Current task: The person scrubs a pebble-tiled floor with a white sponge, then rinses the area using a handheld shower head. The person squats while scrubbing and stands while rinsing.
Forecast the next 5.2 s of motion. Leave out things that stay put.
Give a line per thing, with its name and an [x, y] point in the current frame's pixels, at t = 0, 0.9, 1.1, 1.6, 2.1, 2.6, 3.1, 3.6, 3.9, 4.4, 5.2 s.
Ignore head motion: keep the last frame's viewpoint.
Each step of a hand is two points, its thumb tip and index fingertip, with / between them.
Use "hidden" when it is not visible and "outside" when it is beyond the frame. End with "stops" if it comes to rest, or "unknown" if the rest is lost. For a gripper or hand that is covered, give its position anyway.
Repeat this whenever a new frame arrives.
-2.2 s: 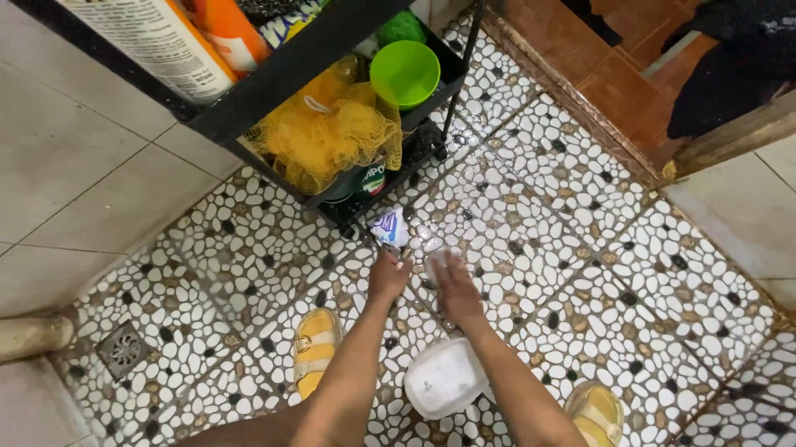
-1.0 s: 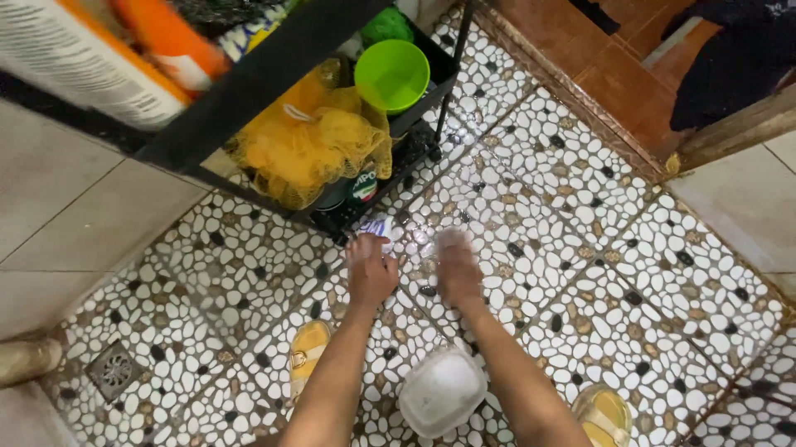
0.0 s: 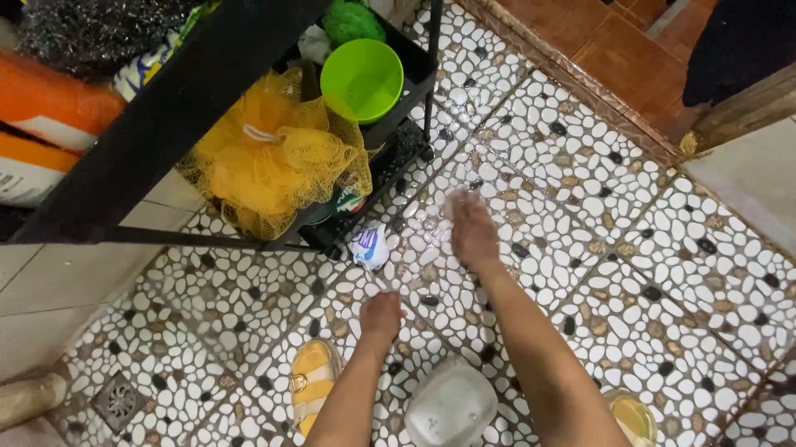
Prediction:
white scrubbing sponge: [461, 204] [397, 252] [417, 218] [396, 246] [449, 187] [576, 221] [449, 280] [471, 316] [515, 308] [504, 325] [484, 318]
left hand: [402, 314]/[397, 310] [391, 316]/[394, 313] [392, 317]/[394, 314] [393, 316]/[392, 311] [389, 315]/[392, 313] [394, 313]/[393, 313] [397, 311]/[396, 314] [405, 311]/[404, 314] [430, 324]/[429, 319] [470, 356]/[460, 358] [447, 339]/[439, 346]
right hand: [452, 229]/[450, 205] [413, 262]/[394, 240] [422, 239]/[416, 217] [406, 263]/[387, 245] [447, 208]/[442, 182] [556, 243]/[568, 214] [463, 297]/[447, 274] [476, 338]/[470, 314] [505, 336]/[506, 311] [495, 357]/[500, 325] [476, 343]/[473, 308]

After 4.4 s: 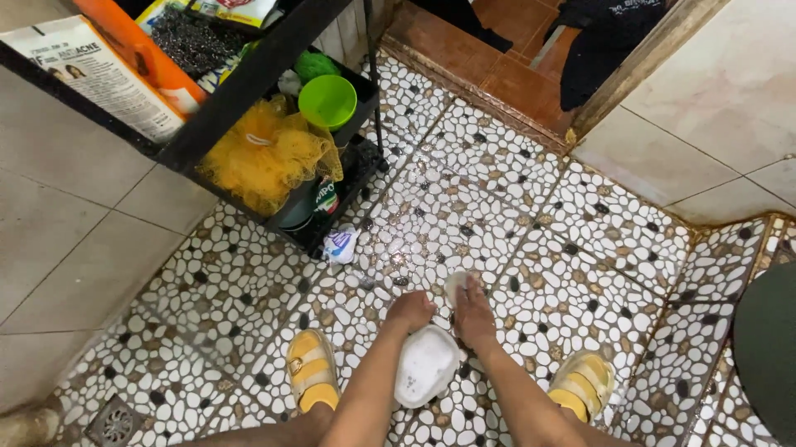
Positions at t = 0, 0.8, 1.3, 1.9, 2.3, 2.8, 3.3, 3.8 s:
white scrubbing sponge: [460, 287] [443, 284] [479, 239] [490, 230] [428, 257] [477, 229] [493, 224] [399, 243]
left hand: [435, 310]/[428, 316] [416, 305]/[411, 316] [405, 288]/[402, 299] [409, 284]/[411, 267] [404, 294]/[416, 266] [401, 300]/[414, 265] [402, 296]/[414, 262] [401, 298]/[403, 274]
right hand: [457, 313]/[458, 289] [440, 305]/[434, 277] [464, 260]/[469, 236] [478, 241]/[483, 221] [427, 273]/[419, 253] [464, 241]/[466, 221] [485, 240]/[485, 214] [405, 257]/[392, 243]

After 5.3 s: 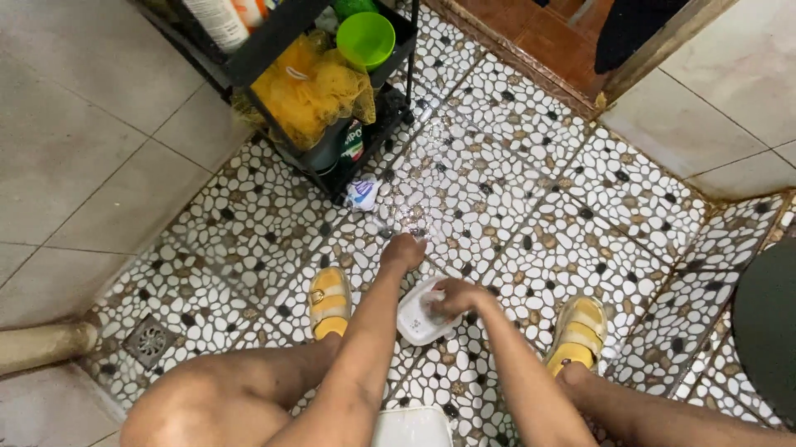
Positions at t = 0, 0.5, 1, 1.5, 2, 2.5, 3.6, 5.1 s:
white scrubbing sponge: [433, 304] [426, 310] [425, 314] [429, 308] [418, 246] hidden hidden hidden
white plastic tub: [427, 312] [427, 312] [428, 309] [434, 302] [422, 240] [396, 187] [399, 197] [399, 197]
left hand: [430, 246]/[417, 255] [435, 274]/[434, 284] [422, 280]/[424, 278] [418, 286]/[420, 278] [406, 228]/[409, 220] [403, 194]/[405, 188] [435, 181]/[438, 187] unknown
right hand: [428, 310]/[428, 299] [422, 308]/[427, 302] [428, 305]/[432, 302] [466, 235]/[469, 239] [419, 258]/[427, 261] [414, 222]/[414, 219] [444, 180]/[437, 173] unknown

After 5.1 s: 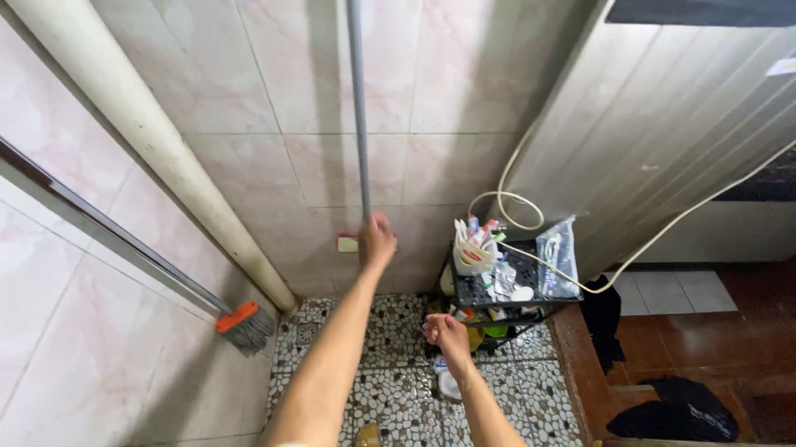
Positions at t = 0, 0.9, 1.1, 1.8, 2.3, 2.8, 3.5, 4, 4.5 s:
long-handled floor brush with pink bristles: [362, 155] [371, 154] [376, 197] [402, 361] [392, 440] outside outside outside outside
left hand: [382, 219]/[383, 218] [364, 143]/[362, 144] [371, 195]/[369, 197] [383, 381]/[378, 373] outside/[349, 443] outside outside outside outside
right hand: [435, 311]/[426, 316] [418, 276]/[408, 280] [412, 271]/[403, 272] [402, 357]/[402, 376] outside outside outside outside outside

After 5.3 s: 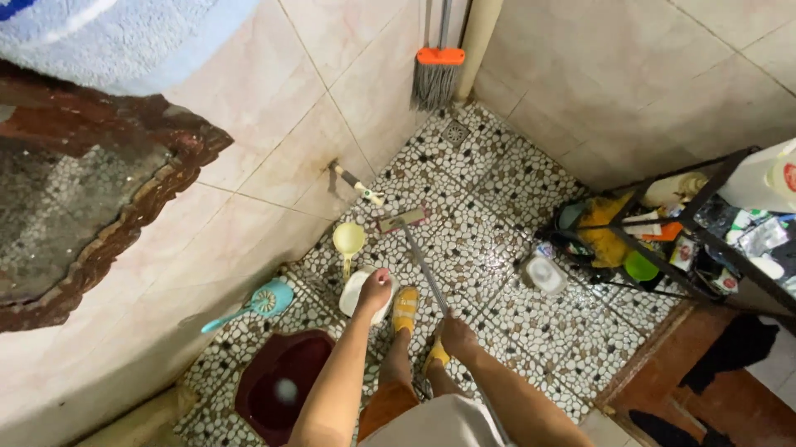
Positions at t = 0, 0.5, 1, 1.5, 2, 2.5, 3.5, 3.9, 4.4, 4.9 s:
long-handled floor brush with pink bristles: [444, 308] [429, 300] [417, 288] [407, 275] [429, 274] [446, 264] [477, 289] [475, 292] [473, 290] [470, 289]
left hand: [390, 284]/[389, 279] [378, 249]/[380, 234] [366, 218]/[376, 195] [361, 215]/[374, 190] [402, 244]/[409, 237] [464, 275]/[459, 272] [485, 283]/[483, 292] [492, 308]/[478, 309] [494, 304]/[477, 306] [486, 311]/[474, 311]
right hand: [442, 336]/[449, 311] [433, 319]/[434, 302] [418, 307]/[426, 294] [417, 310]/[420, 291] [430, 302]/[441, 277] [452, 312]/[449, 297] [492, 347]/[490, 323] [488, 354]/[489, 336] [489, 355]/[489, 342] [483, 352]/[485, 319]

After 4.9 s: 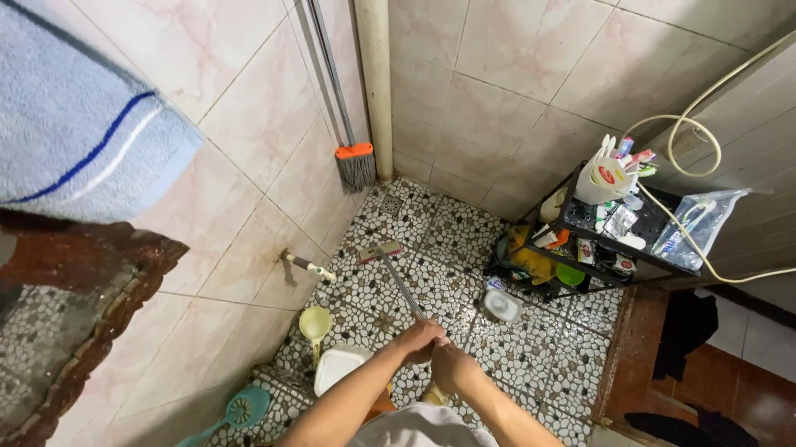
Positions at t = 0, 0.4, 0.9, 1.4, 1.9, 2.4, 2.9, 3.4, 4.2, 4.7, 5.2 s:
long-handled floor brush with pink bristles: [423, 323] [406, 297] [414, 291] [426, 303] [433, 295] [434, 299] [443, 294] [446, 295] [472, 307] [489, 297] [497, 293]
left hand: [446, 341]/[436, 344] [424, 318]/[419, 322] [430, 314]/[427, 317] [439, 316]/[441, 322] [443, 312]/[442, 292] [446, 312]/[445, 299] [453, 309]/[445, 288] [459, 310]/[450, 288] [485, 328]/[479, 318] [505, 313]/[496, 303] [508, 306]/[497, 293]
right hand: [442, 371]/[439, 343] [415, 348]/[420, 332] [424, 343]/[422, 338] [430, 357]/[428, 346] [432, 344]/[430, 335] [434, 345]/[432, 328] [441, 344]/[442, 337] [443, 341]/[446, 325] [471, 373]/[464, 348] [485, 357]/[484, 337] [501, 350]/[499, 328]

